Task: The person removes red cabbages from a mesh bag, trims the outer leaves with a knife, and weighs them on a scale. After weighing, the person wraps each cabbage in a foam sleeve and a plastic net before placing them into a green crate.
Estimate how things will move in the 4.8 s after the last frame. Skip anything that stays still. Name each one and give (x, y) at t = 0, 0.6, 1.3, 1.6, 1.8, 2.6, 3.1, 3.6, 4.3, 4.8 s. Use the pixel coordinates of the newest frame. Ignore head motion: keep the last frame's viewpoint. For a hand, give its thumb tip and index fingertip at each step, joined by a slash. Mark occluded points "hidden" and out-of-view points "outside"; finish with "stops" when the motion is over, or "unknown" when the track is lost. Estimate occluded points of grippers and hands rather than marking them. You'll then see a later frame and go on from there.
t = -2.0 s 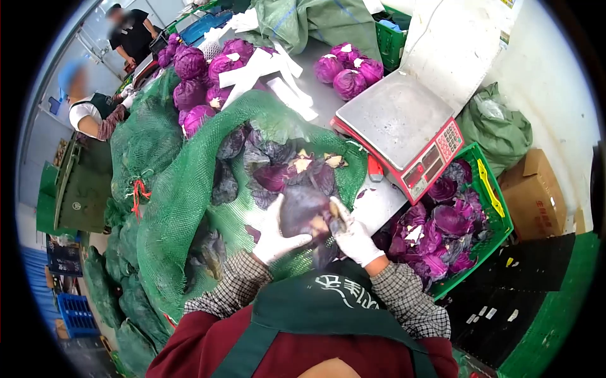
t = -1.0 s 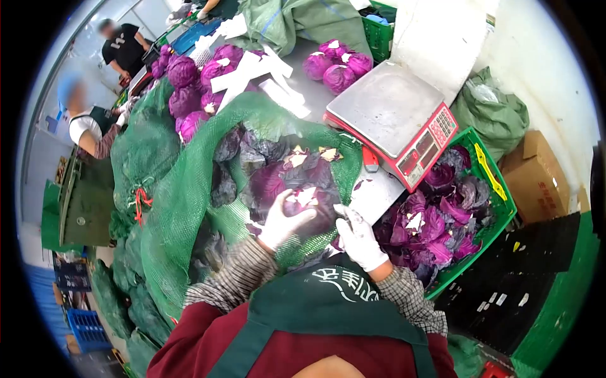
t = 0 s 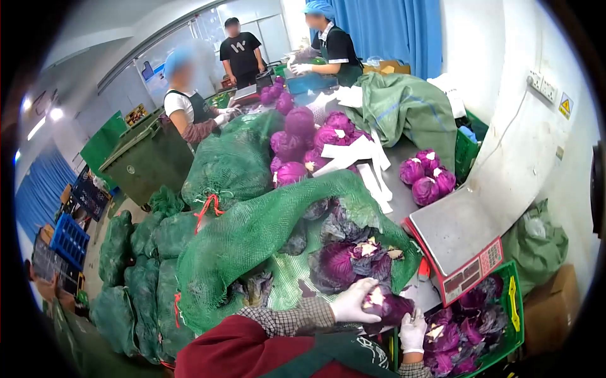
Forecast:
red cabbage: (386, 307) (384, 302) (382, 297) (386, 301) (386, 302) (356, 299) (375, 298) (380, 299) (381, 300) (390, 305)
curved knife: hidden hidden (398, 297) (403, 303) (406, 300) (394, 291) (479, 309) (451, 299) (406, 281) (408, 279)
left hand: (376, 316)/(373, 280) (371, 306)/(386, 281) (380, 317)/(378, 272) (382, 323)/(388, 283) (386, 324)/(394, 288) (356, 302)/(345, 279) (372, 312)/(373, 278) (378, 316)/(386, 279) (371, 315)/(379, 276) (375, 317)/(393, 281)
right hand: (409, 318)/(412, 312) (406, 305)/(411, 293) (387, 314)/(399, 301) (393, 314)/(401, 301) (397, 316)/(400, 306) (386, 309)/(393, 302) (453, 329)/(468, 321) (390, 313)/(398, 303) (388, 306)/(399, 293) (394, 306)/(397, 300)

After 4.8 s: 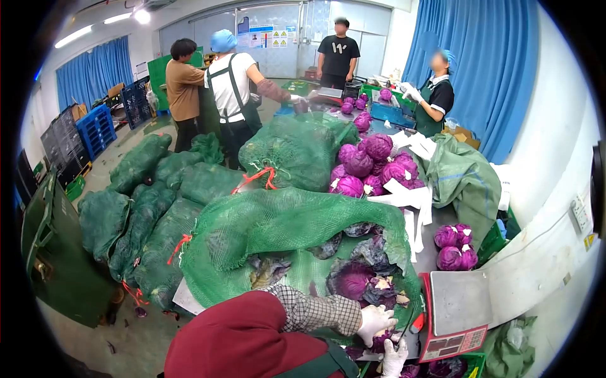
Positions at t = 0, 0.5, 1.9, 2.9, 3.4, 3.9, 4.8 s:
red cabbage: (383, 338) (384, 326) (372, 325) (372, 329) (373, 322) (376, 318) (395, 323)
curved knife: (408, 323) (405, 326) (410, 337) (392, 336) (382, 336) (391, 324) (419, 345)
purple cabbage leaf: hidden hidden (381, 343) (403, 345) hidden hidden hidden
left hand: (366, 343)/(395, 320) (376, 337)/(401, 304) (361, 339)/(378, 305) (358, 339)/(382, 311) (363, 336)/(376, 303) (371, 325)/(376, 302) (390, 300)/(399, 304)
right hand: (386, 341)/(389, 338) (390, 342)/(391, 335) (394, 348)/(393, 349) (414, 356)/(415, 353) (375, 336)/(383, 333) (376, 334)/(383, 333) (387, 350)/(412, 336)

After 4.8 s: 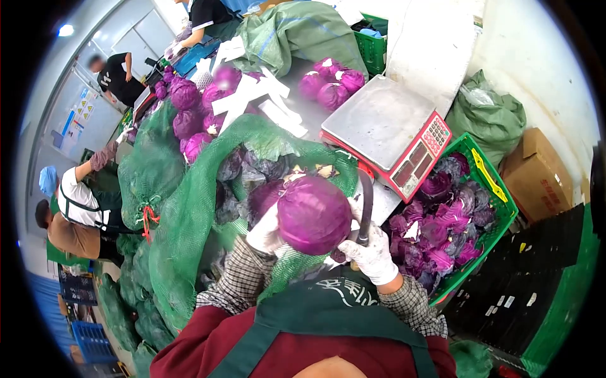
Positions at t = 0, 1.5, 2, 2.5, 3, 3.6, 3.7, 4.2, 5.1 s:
red cabbage: (313, 215) (309, 215) (329, 227) (331, 225) (313, 238) (297, 245) (299, 237) (322, 228) (322, 229)
curved knife: (366, 208) hidden (347, 219) (347, 207) (347, 196) (438, 195) (454, 199) (328, 216) (382, 198)
purple cabbage leaf: hidden hidden hidden hidden (341, 217) (398, 221) (429, 221) (440, 218) (440, 218)
left hand: (271, 210)/(303, 192) (320, 233)/(296, 200) (334, 248)/(316, 204) (341, 242)/(320, 203) (314, 263)/(295, 220) (279, 248)/(296, 227) (290, 246)/(296, 215) (332, 248)/(312, 208) (324, 252)/(313, 207)
right hand: (338, 244)/(348, 207) (357, 224)/(362, 206) (348, 237)/(348, 217) (347, 224)/(341, 220) (355, 230)/(354, 210) (435, 212)/(425, 221) (450, 218)/(458, 211) (339, 238)/(337, 224) (372, 204)/(375, 197)

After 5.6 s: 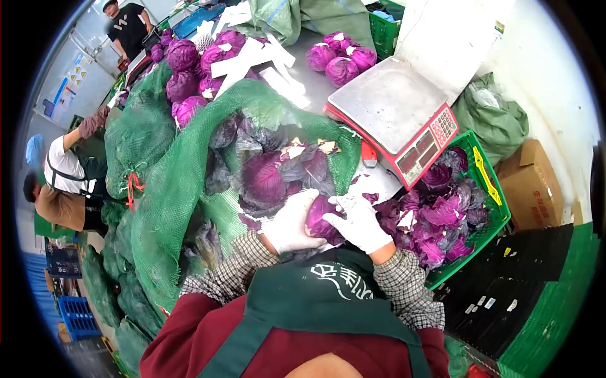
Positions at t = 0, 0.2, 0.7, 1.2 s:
red cabbage: (322, 218) (319, 218) (310, 223) (313, 205)
curved knife: (337, 206) (350, 206) (374, 202) hidden
left hand: (322, 241)/(316, 191) (319, 242)/(309, 193) (313, 248)/(302, 195) (305, 204)/(308, 184)
right hand: (330, 213)/(335, 200) (338, 213)/(340, 208) (369, 205)/(372, 202) (346, 224)/(344, 208)

